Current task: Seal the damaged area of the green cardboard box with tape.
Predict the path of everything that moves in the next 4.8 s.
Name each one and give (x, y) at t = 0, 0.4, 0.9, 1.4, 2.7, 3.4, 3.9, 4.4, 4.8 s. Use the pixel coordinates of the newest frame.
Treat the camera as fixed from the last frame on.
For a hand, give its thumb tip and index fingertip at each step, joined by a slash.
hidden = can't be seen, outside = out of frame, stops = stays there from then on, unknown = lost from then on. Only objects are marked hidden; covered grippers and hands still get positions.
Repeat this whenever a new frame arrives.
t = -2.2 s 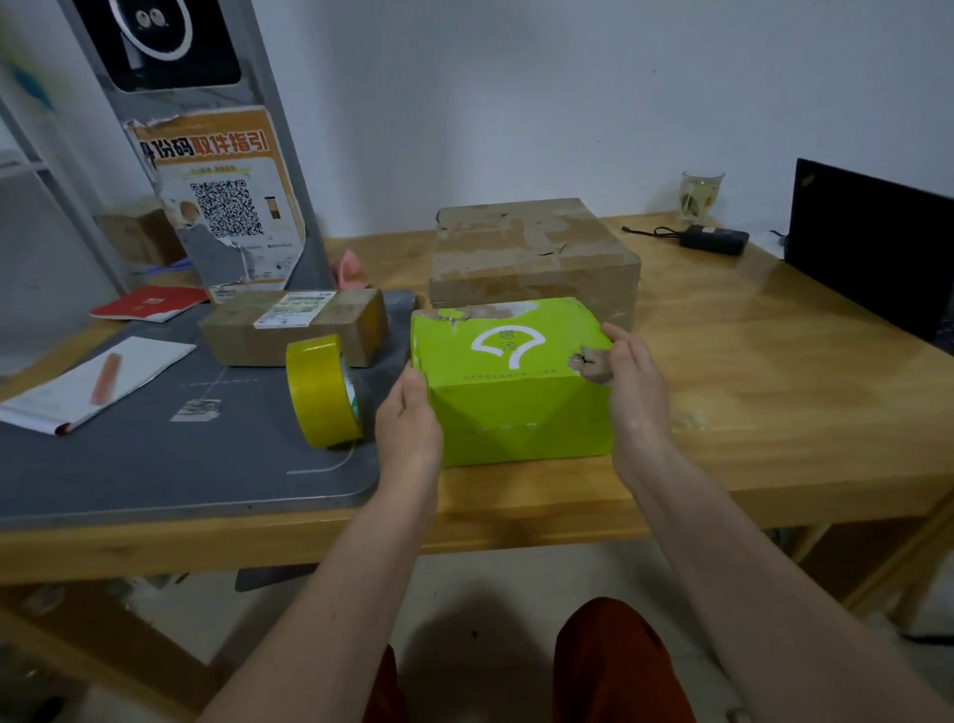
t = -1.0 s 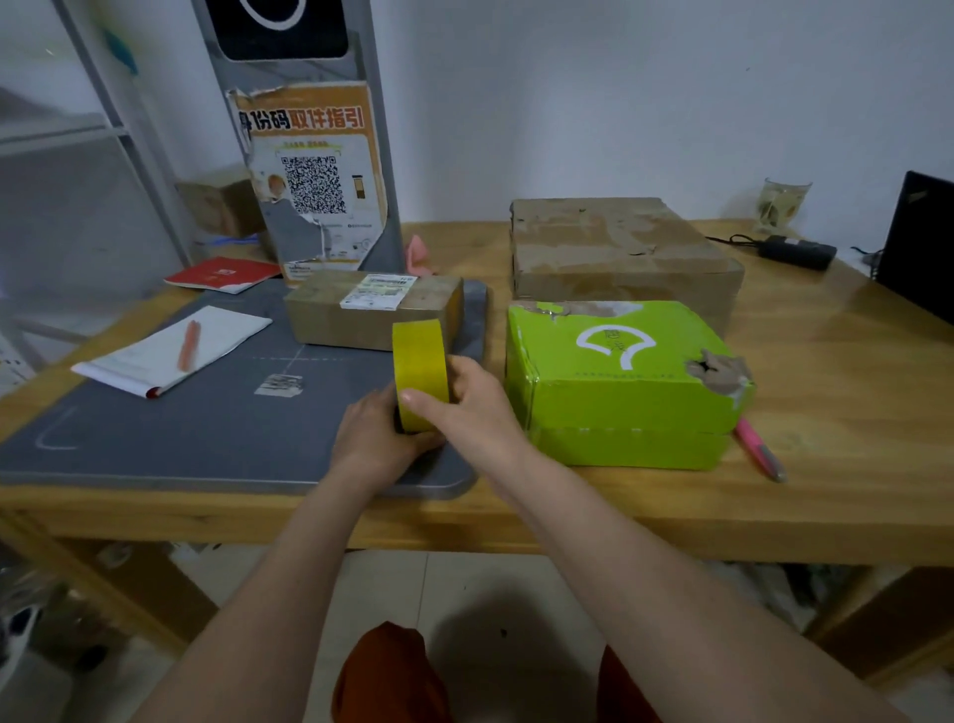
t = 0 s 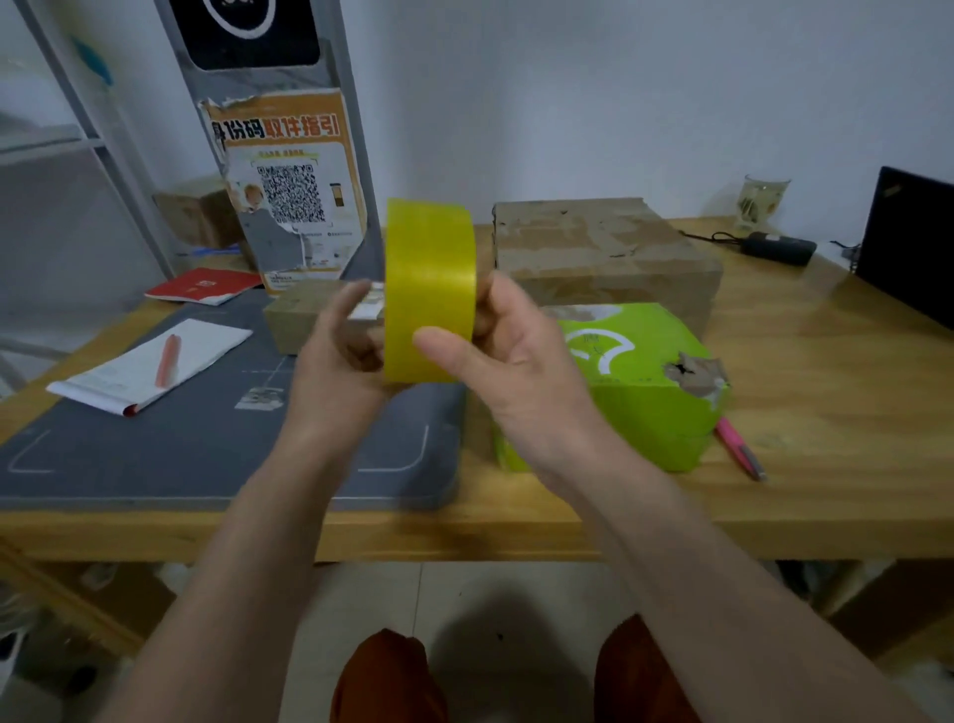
yellowish tape roll: (429, 291) (653, 352) outside (852, 353) (763, 368) stops
pink utility knife: (738, 446) (738, 446) (738, 446) (738, 446) (738, 446) (797, 484) (864, 436) (817, 437) (811, 400)
left hand: (432, 364)/(389, 299) (614, 479)/(621, 452) (891, 474)/(886, 467) (844, 454)/(881, 466) (810, 412)/(783, 410) (750, 419)/(737, 422) (754, 444)/(742, 452) (729, 429)/(723, 436) (725, 440)/(721, 448)
right hand: (416, 342)/(427, 292) (684, 317)/(637, 310) outside/(931, 317) (858, 313)/(827, 327) (854, 363)/(852, 356) (820, 497)/(802, 486) (876, 456)/(864, 452) (808, 437)/(808, 451) (798, 410)/(791, 416)

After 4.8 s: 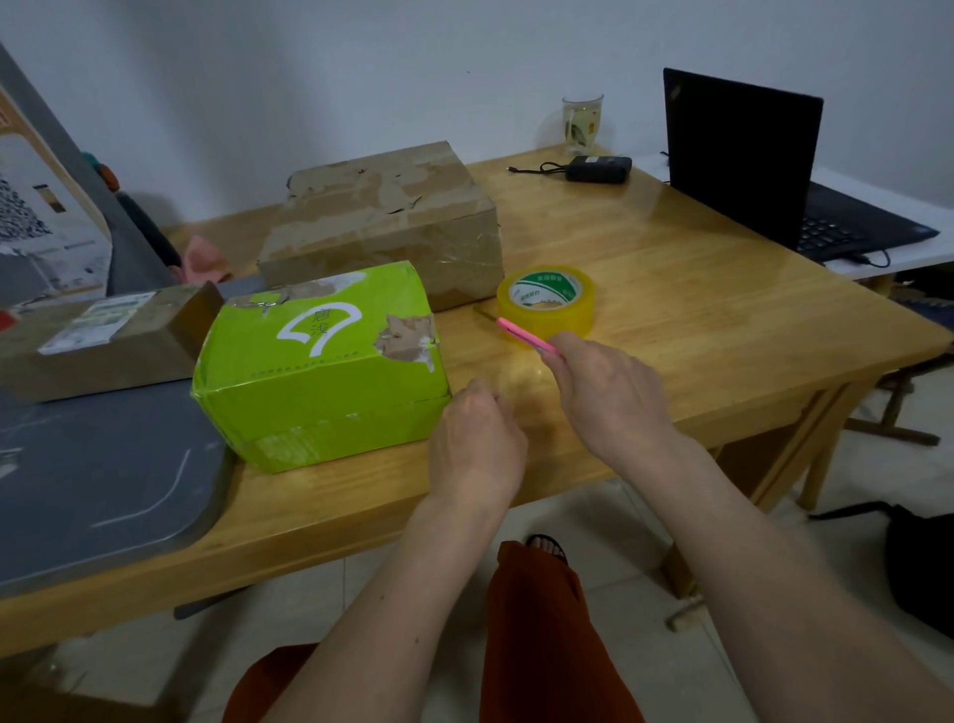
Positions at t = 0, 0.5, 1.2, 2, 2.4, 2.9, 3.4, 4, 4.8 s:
pink utility knife: (529, 337) (569, 375) (605, 365) (649, 372) stops
clear tape strip: hidden (503, 375) (501, 378) (499, 398) (493, 402) (426, 416) (386, 421) (363, 401) (380, 318)
left hand: (490, 391)/(495, 398) (484, 395)/(491, 410) (486, 396)/(498, 429) (469, 399)/(496, 432) (489, 410)/(487, 444) (427, 406)/(396, 454) (422, 411)/(348, 440) (374, 458)/(350, 379) (326, 295)/(322, 334)
right hand: (542, 346)/(551, 350) (580, 373)/(586, 381) (633, 359)/(628, 359) (553, 346)/(510, 322) (539, 340)/(501, 312) (418, 440)/(428, 352) (399, 403)/(419, 382) (391, 373)/(404, 392) (426, 270)/(434, 312)

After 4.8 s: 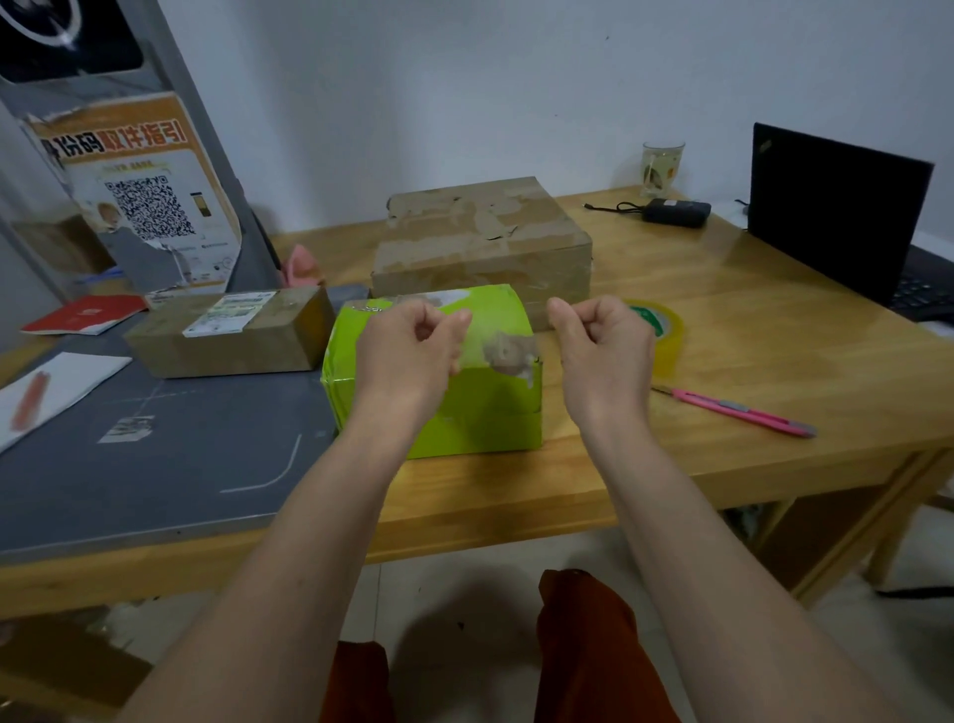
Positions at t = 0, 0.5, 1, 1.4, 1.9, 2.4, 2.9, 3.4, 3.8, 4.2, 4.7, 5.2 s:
green cardboard box: (444, 373) (444, 373) (444, 373) (444, 373) (444, 373) (444, 373) (444, 373) (400, 308) (405, 340) (446, 359) (449, 391) (446, 384)
clear tape strip: (508, 334) (503, 342) (498, 353) (515, 358) (531, 359) (518, 360) (505, 360) (495, 365) hidden hidden hidden hidden
left hand: (461, 309)/(455, 343) (459, 311)/(445, 328) (417, 330)/(405, 288) (518, 390)/(506, 312) (542, 416)/(528, 311) (528, 403)/(520, 313) (467, 379)/(424, 315) (358, 406)/(337, 351) (236, 339)/(341, 335) (384, 436)/(366, 353) (403, 371)/(336, 320) (470, 387)/(465, 359)
right hand: (553, 295)/(559, 333) (543, 311)/(549, 341) (539, 322)/(548, 347) (538, 325)/(547, 347) (536, 332)/(546, 369) (523, 357)/(525, 331) (542, 339)/(510, 359) (513, 373)/(499, 319) (547, 372)/(527, 372) (514, 350)/(514, 332) (517, 387)/(537, 318) (523, 355)/(528, 358)

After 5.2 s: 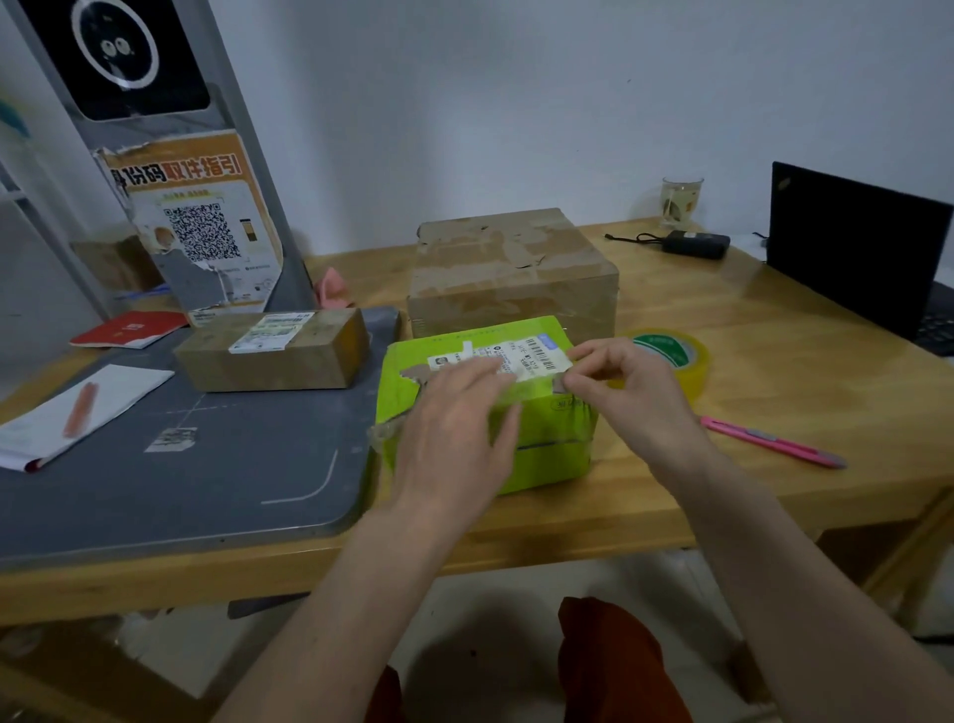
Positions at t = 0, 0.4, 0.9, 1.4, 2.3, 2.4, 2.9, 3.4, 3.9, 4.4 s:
left hand: (509, 408)/(504, 382) (550, 419)/(554, 393) (565, 403)/(560, 391) (563, 397)/(559, 379) (566, 395)/(553, 392) (564, 394)/(552, 392) (562, 392)/(559, 379) (570, 394)/(549, 352) (625, 468)/(622, 470) (677, 448)/(629, 372)
right hand: (559, 379)/(565, 383) (557, 387)/(576, 371) (581, 357)/(551, 351) (592, 363)/(564, 347) (580, 403)/(569, 378) (579, 397)/(567, 386) (626, 386)/(627, 350) (627, 386)/(643, 354) (642, 395)/(659, 378) (658, 384)/(656, 390)

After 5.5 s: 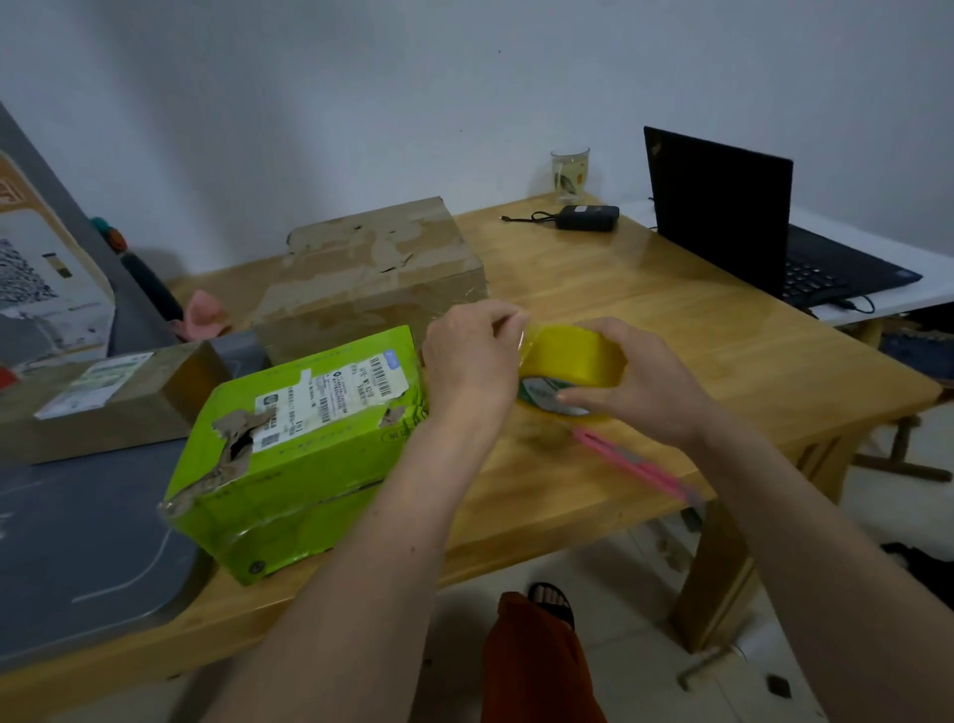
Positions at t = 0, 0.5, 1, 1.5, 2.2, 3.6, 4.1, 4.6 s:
yellowish tape roll: (569, 368) (563, 341) (582, 341) (597, 347) stops
pink utility knife: (634, 464) (634, 464) (634, 464) (634, 464) (630, 476) (586, 401) (568, 393) (593, 398)
left hand: (520, 309)/(525, 316) (509, 321)/(520, 325) (518, 362)/(536, 371) (504, 398)/(516, 377) (508, 416)/(497, 392) (497, 410)/(501, 395) (502, 415)/(511, 402) (494, 411)/(502, 401)
right hand: (550, 392)/(563, 331) (547, 374)/(560, 323) (560, 373)/(572, 315) (592, 380)/(588, 335) (587, 447)/(606, 430) (615, 402)/(599, 364) (594, 393)/(584, 378) (622, 400)/(601, 358)

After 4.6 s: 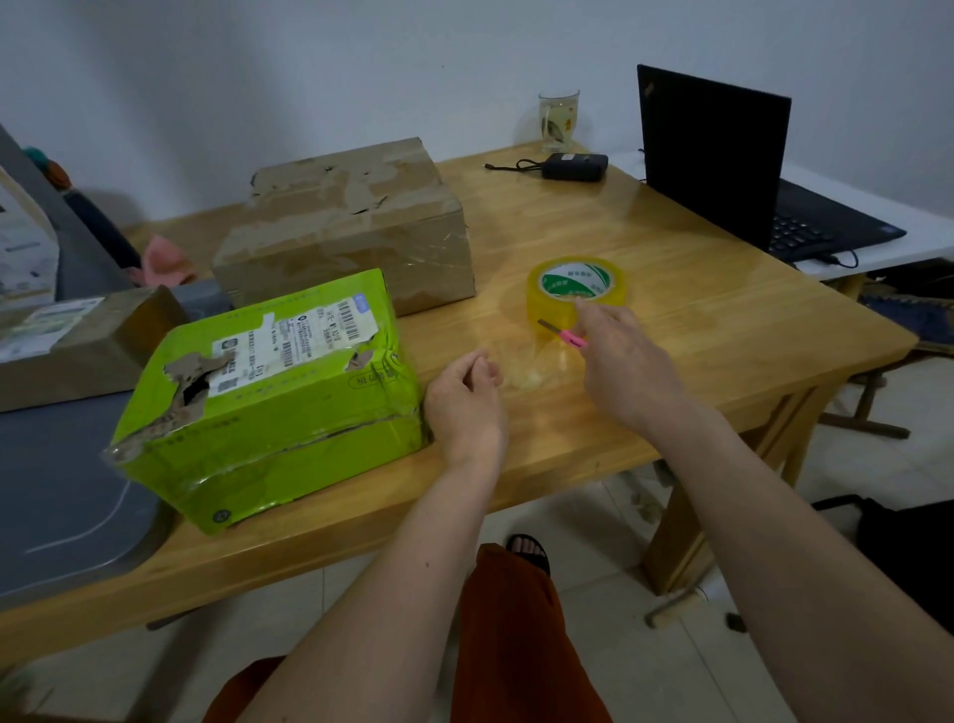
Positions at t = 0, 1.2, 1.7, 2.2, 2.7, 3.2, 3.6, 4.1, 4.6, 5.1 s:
pink utility knife: (572, 338) (593, 394) stops
clear tape strip: (517, 358) (520, 364) (491, 373) (393, 402) (325, 342) (357, 345) (360, 350) (379, 352) (385, 359) (405, 384)
left hand: (472, 360)/(480, 351) (479, 364)/(494, 347) (465, 360)/(475, 345) (382, 399)/(243, 291) (264, 312)/(265, 345) (308, 313)/(310, 335) (285, 345)/(228, 245) (391, 400)/(365, 308) (405, 404)/(345, 303) (414, 410)/(363, 301)
right hand: (603, 350)/(583, 307) (575, 355)/(566, 332) (479, 371)/(505, 340) (434, 366)/(453, 392) (373, 294)/(390, 333) (391, 297)/(409, 328) (392, 306)/(414, 341) (394, 312)/(415, 350) (398, 312)/(413, 351) (410, 373)/(421, 400)

